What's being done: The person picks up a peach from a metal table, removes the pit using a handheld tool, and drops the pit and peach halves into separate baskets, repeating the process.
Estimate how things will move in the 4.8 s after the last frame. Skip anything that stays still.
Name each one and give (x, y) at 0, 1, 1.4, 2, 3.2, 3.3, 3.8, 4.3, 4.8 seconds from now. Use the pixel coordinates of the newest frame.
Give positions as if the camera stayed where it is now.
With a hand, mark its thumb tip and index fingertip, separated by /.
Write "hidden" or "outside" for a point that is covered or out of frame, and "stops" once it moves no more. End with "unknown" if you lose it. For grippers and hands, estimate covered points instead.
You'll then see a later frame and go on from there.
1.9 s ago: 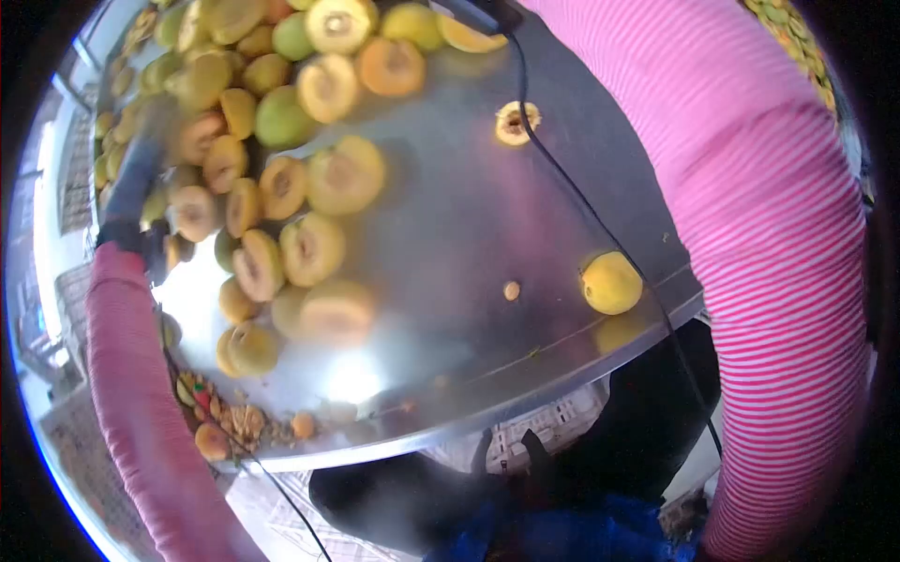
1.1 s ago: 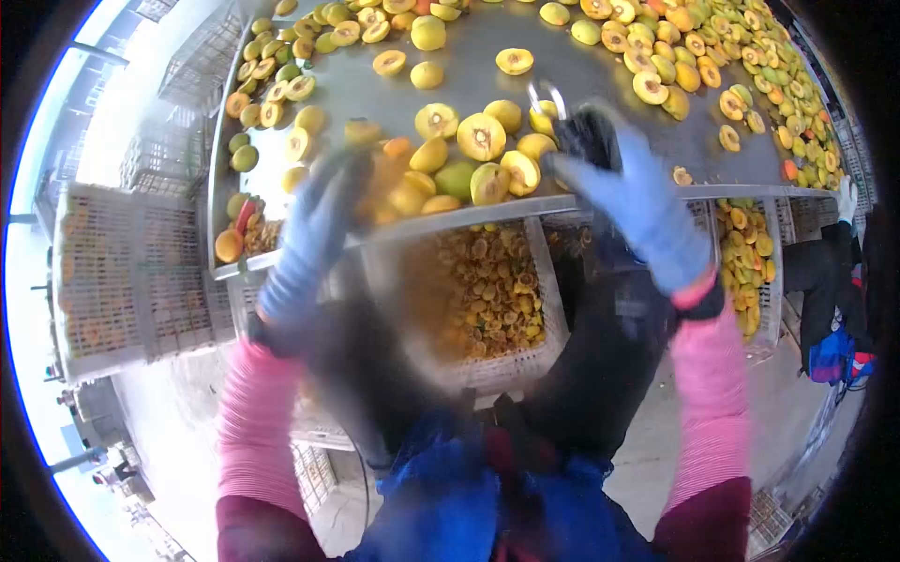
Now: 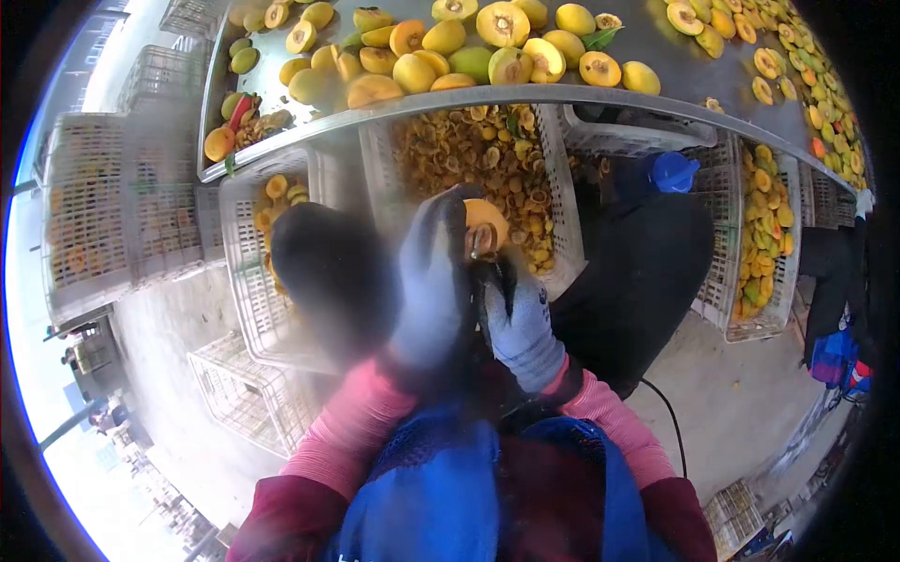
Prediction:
metal pitting tool with black handle: (484, 256) (488, 278) (472, 238) (498, 156) (452, 186) (450, 195) (492, 206) (499, 192) (458, 208)
orange peach half: (482, 225) (396, 248) hidden hidden hidden hidden hidden hidden hidden
yellow-green peach half: (309, 86) (309, 86) (309, 86) (452, 176) (430, 209) (431, 215) (229, 122) (252, 125) (252, 125)
large orange peach half: (374, 93) (374, 93) (374, 93) (374, 93) (374, 93) (374, 93) (374, 93) (382, 77) (442, 186)
left hand: (475, 232)/(467, 196) (352, 234)/(364, 222) (295, 109)/(273, 95) (428, 161)/(439, 155) (382, 185)/(428, 191) (384, 190)/(427, 196) (228, 122)/(220, 114) (383, 80)/(376, 51) (432, 192)/(416, 170)
right hand: (478, 284)/(490, 253) (502, 265)/(488, 306) (484, 244)/(465, 271) (464, 198)/(479, 155) (409, 245)/(427, 197) (412, 252)/(427, 205) (483, 244)/(482, 232) (493, 228)/(489, 216) (461, 233)/(470, 217)

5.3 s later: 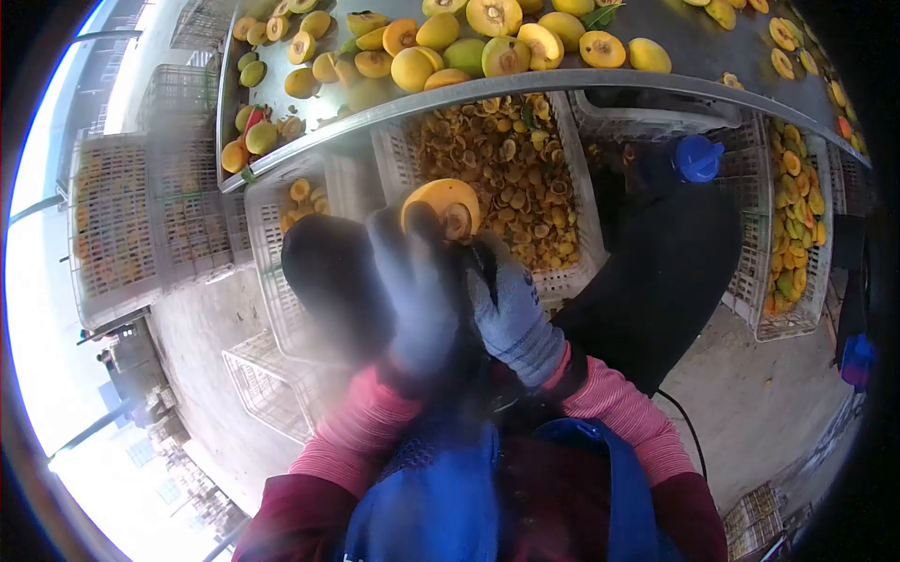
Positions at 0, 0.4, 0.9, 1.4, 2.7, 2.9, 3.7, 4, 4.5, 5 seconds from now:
metal pitting tool with black handle: (464, 242) (465, 257) (461, 293) (459, 291) (466, 182) (443, 236) (453, 277) (461, 289) (451, 250) (490, 209)
large orange peach half: (443, 209) (455, 223) (456, 249) (457, 246) hidden hidden hidden hidden hidden hidden
yellow peach half: (367, 96) (367, 96) (367, 96) (367, 96) (403, 191) (426, 202) (456, 246) (443, 246) hidden hidden
yellow peach half: (412, 69) (412, 69) (412, 69) (412, 69) (412, 69) (412, 69) (412, 69) (412, 69) (412, 69) (395, 112)
peach pit: hidden hidden hidden hidden (403, 192) (430, 208) (451, 241) (458, 253) (447, 226) (490, 177)
left hand: (437, 229)/(420, 209) (458, 218)/(460, 197) (457, 248)/(463, 220) (415, 231)/(442, 220) (384, 181)/(411, 162) (405, 182)/(422, 168) (447, 233)/(456, 223) (440, 239)/(439, 216) (323, 122)/(299, 113) (379, 94)/(386, 80)
right hand: (463, 270)/(468, 240) (480, 275)/(464, 268) (478, 282)/(467, 327) (473, 274)/(467, 326) (458, 219)/(447, 214) (447, 252)/(452, 228) (455, 298)/(444, 300) (475, 265)/(461, 316) (470, 241)/(453, 286) (500, 195)/(477, 233)

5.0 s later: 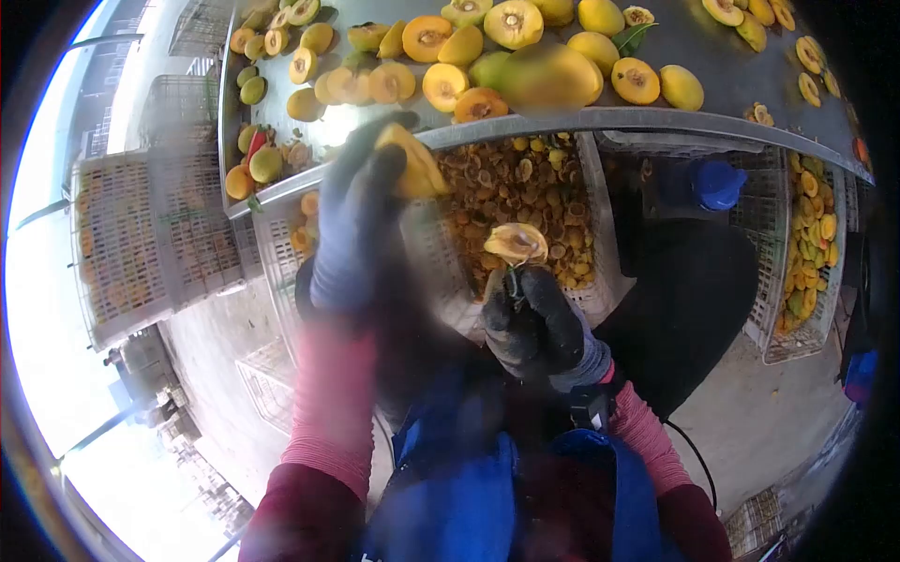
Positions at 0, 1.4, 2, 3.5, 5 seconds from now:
metal pitting tool with black handle: (515, 278) (486, 338) (505, 325) (484, 307) (492, 256)
yellow peach half: (411, 163) (491, 306) (353, 306) hidden hidden
yellow peach half: (446, 87) (446, 87) (446, 87) (478, 271) hidden
yellow-orange peach half: (392, 84) (392, 84) (392, 84) (392, 84) (466, 251)
left hand: (392, 150)/(400, 125) (491, 313)/(492, 277) (336, 298)/(338, 269) (471, 272)/(465, 238) (471, 222)/(473, 206)
right hand: (526, 263)/(501, 304) (493, 353)/(478, 346) (520, 308)/(505, 351) (483, 333)/(484, 306) (501, 301)/(502, 261)

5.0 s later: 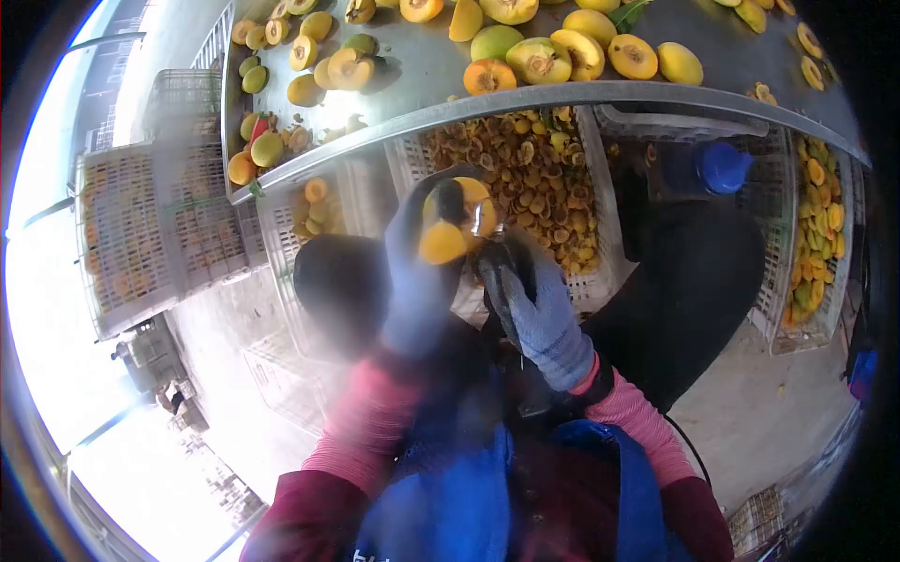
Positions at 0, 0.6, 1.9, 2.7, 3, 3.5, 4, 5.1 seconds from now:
metal pitting tool with black handle: (485, 228) (526, 239) (510, 280) (489, 219) (493, 265) (494, 281) (488, 304) (485, 330)
yellow-orange peach half: (457, 221) (462, 241) hidden hidden hidden hidden hidden hidden
yellow peach half: (350, 69) (350, 69) (350, 69) (465, 213) (477, 240) (478, 254) (469, 271) (486, 287)
left hand: (461, 191)/(465, 177) (451, 219)/(453, 196) (273, 237)/(265, 229) (450, 188)/(465, 164) (475, 229)/(477, 203) (477, 249)/(483, 228) (469, 266)/(479, 239) (457, 267)/(490, 255)
right hand: (494, 273)/(496, 234) (527, 289)/(533, 254) (522, 267)/(509, 313) (496, 260)/(487, 242) (491, 292)/(494, 270) (491, 309)/(484, 293) (496, 309)/(485, 350) (501, 308)/(482, 354)

